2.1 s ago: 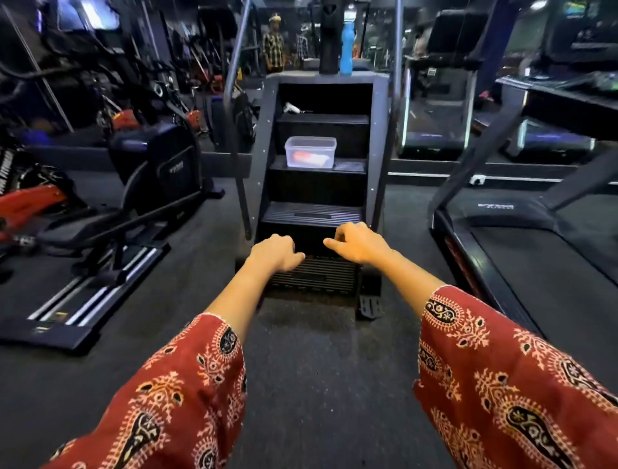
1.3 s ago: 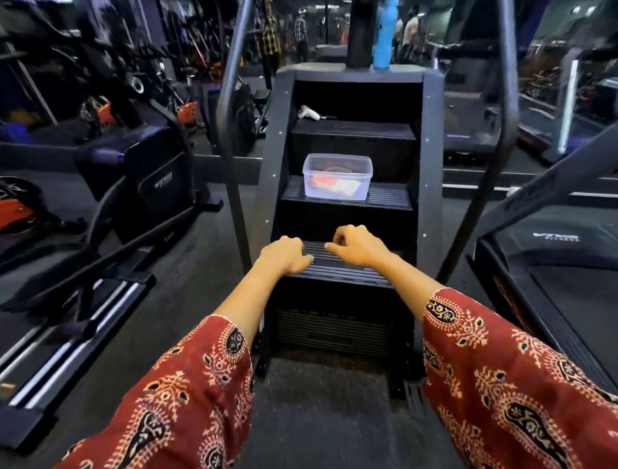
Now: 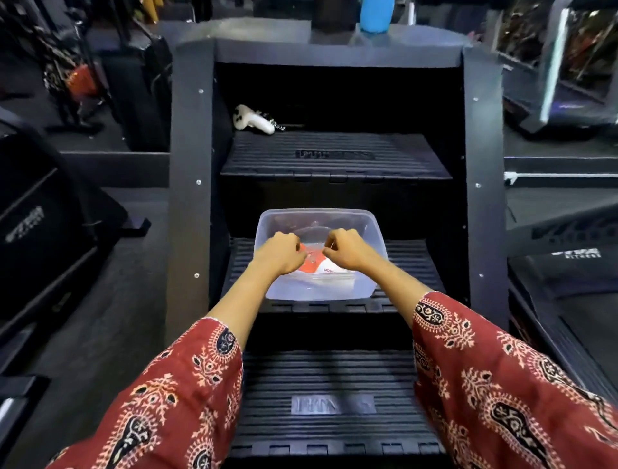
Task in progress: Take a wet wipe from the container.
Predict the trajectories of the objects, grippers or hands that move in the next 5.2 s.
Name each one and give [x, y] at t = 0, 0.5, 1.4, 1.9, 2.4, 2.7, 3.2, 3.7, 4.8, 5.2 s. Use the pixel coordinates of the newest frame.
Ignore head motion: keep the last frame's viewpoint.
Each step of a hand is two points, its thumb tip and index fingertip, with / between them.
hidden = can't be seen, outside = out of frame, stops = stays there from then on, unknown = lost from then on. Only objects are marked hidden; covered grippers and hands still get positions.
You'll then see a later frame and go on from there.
white wet wipe: hidden hidden hidden hidden hidden [307, 249] [311, 247] [318, 245] [334, 230] [313, 244]
left hand: [300, 250]/[295, 254] [316, 260]/[298, 254] [298, 248]/[292, 249] [294, 250]/[291, 252] [296, 244]/[295, 248] [294, 242]/[296, 248] [298, 244]/[298, 249] [301, 249]/[297, 253] [289, 244]/[297, 247] [311, 246]/[303, 246]
right hand: [328, 250]/[334, 256] [323, 247]/[313, 248] [309, 258]/[308, 258] [308, 258]/[306, 258] [312, 248]/[315, 250] [317, 240]/[316, 241] [311, 251]/[313, 247] [327, 244]/[320, 241] [338, 226]/[332, 222] [316, 236]/[315, 241]

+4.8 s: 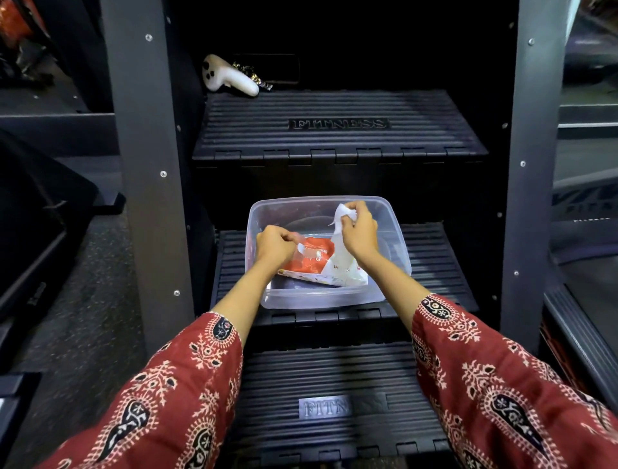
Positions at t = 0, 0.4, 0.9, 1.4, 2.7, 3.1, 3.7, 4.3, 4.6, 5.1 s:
white wet wipe: [342, 224] [316, 242] [325, 239] [336, 226] [369, 252] [368, 236] [381, 241] [368, 203] [365, 217] [355, 219]
left hand: [288, 243]/[297, 246] [315, 246]/[305, 245] [306, 240]/[305, 240] [327, 212]/[322, 216] [322, 201]/[328, 192] [368, 209]/[372, 200] [338, 178]/[337, 183] [379, 211]/[370, 199] [375, 208]/[371, 207] [352, 200]/[360, 200]
right hand: [347, 220]/[340, 214] [320, 232]/[319, 238] [328, 221]/[325, 228] [340, 232]/[344, 222] [377, 202]/[403, 213] [374, 219]/[368, 215] [380, 193]/[377, 190] [380, 181]/[368, 175] [381, 179]/[376, 177] [366, 191]/[369, 167]

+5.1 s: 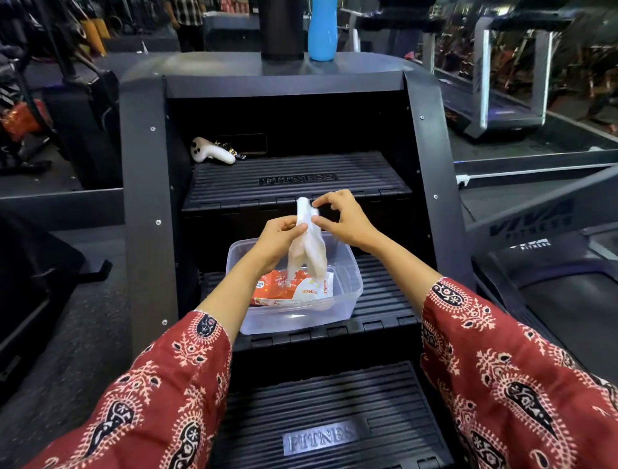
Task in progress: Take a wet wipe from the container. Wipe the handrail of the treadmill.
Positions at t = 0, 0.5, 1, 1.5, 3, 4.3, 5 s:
white wet wipe: [308, 242] [304, 245] [314, 228] [339, 240] hidden outside outside
left hand: [304, 227]/[310, 228] [306, 229]/[297, 209] [304, 213]/[300, 217] [303, 240]/[298, 238] unknown
right hand: [313, 220]/[315, 204] [307, 246]/[307, 219] [313, 219]/[315, 215] [342, 229]/[338, 222] unknown

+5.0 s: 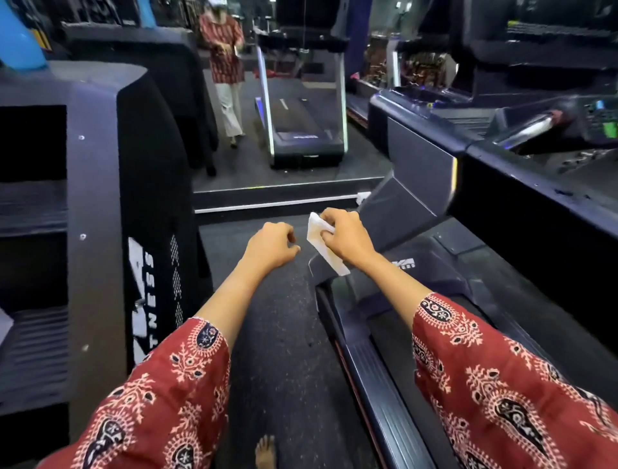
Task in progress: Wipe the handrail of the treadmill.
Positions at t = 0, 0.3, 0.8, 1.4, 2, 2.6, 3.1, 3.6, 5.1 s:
white wet wipe: [324, 244] [308, 196] [301, 160] [343, 145] [348, 162] [344, 164] [395, 165] [460, 149] [522, 196]
left hand: [296, 245]/[291, 240] [285, 193]/[282, 191] [286, 159]/[286, 159] [337, 141]/[335, 142] [345, 163]/[345, 157] [353, 157]/[351, 158] [377, 137]/[390, 140] [423, 145]/[434, 143] [467, 160]/[485, 142]
right hand: [329, 231]/[320, 224] [311, 183]/[305, 178] [306, 154]/[301, 151] [349, 140]/[347, 141] [351, 162]/[354, 157] [342, 162]/[356, 161] [388, 166]/[402, 162] [442, 161]/[476, 143] [516, 216]/[535, 181]

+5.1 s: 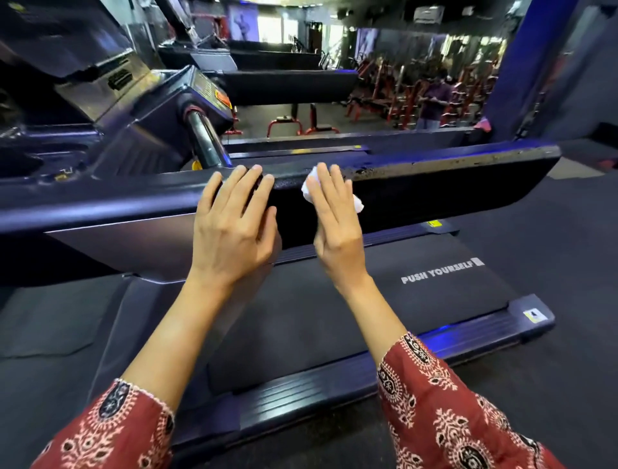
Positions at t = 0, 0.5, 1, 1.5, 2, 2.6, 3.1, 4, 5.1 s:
white wet wipe: [328, 191] [334, 162] [348, 187] [391, 189] [418, 169] [438, 166] [488, 162] [530, 156] [474, 192]
left hand: [264, 198]/[259, 172] [275, 190]/[269, 169] [315, 198]/[310, 167] [360, 196]/[356, 165] [395, 176]/[381, 154] [411, 179]/[402, 155] [455, 167]/[441, 149] [506, 161]/[499, 143] [423, 209]/[436, 181]
right hand: [338, 207]/[329, 175] [339, 160]/[337, 155] [365, 199]/[377, 163] [399, 198]/[416, 164] [433, 159]/[425, 145] [450, 169]/[445, 148] [497, 154]/[491, 137] [542, 147]/[528, 136] [464, 211]/[487, 185]

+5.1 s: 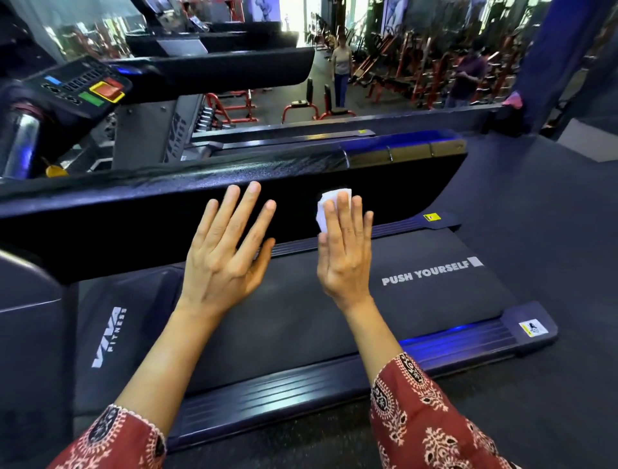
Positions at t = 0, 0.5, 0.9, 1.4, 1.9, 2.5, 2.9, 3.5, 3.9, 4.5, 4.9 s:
white wet wipe: [331, 206] [404, 196] [411, 159] [337, 175] [244, 153] [118, 180] [30, 187] [95, 243] [184, 218] [339, 176] [476, 166]
left hand: [263, 228]/[264, 195] [337, 212]/[345, 178] [335, 204]/[340, 166] [275, 205]/[266, 169] [178, 187]/[158, 164] [23, 215]/[14, 192] outside [39, 252]/[16, 217] [128, 234]/[112, 198] [278, 185]/[271, 157] [393, 166]/[385, 141]
right hand: [327, 230]/[341, 198] [398, 201]/[425, 171] [418, 179]/[441, 150] [344, 196]/[359, 160] [251, 161]/[253, 148] [131, 194]/[131, 165] [21, 198]/[32, 170] [109, 257]/[88, 223] [208, 222]/[225, 182] [356, 177]/[365, 146] [498, 159]/[495, 139]

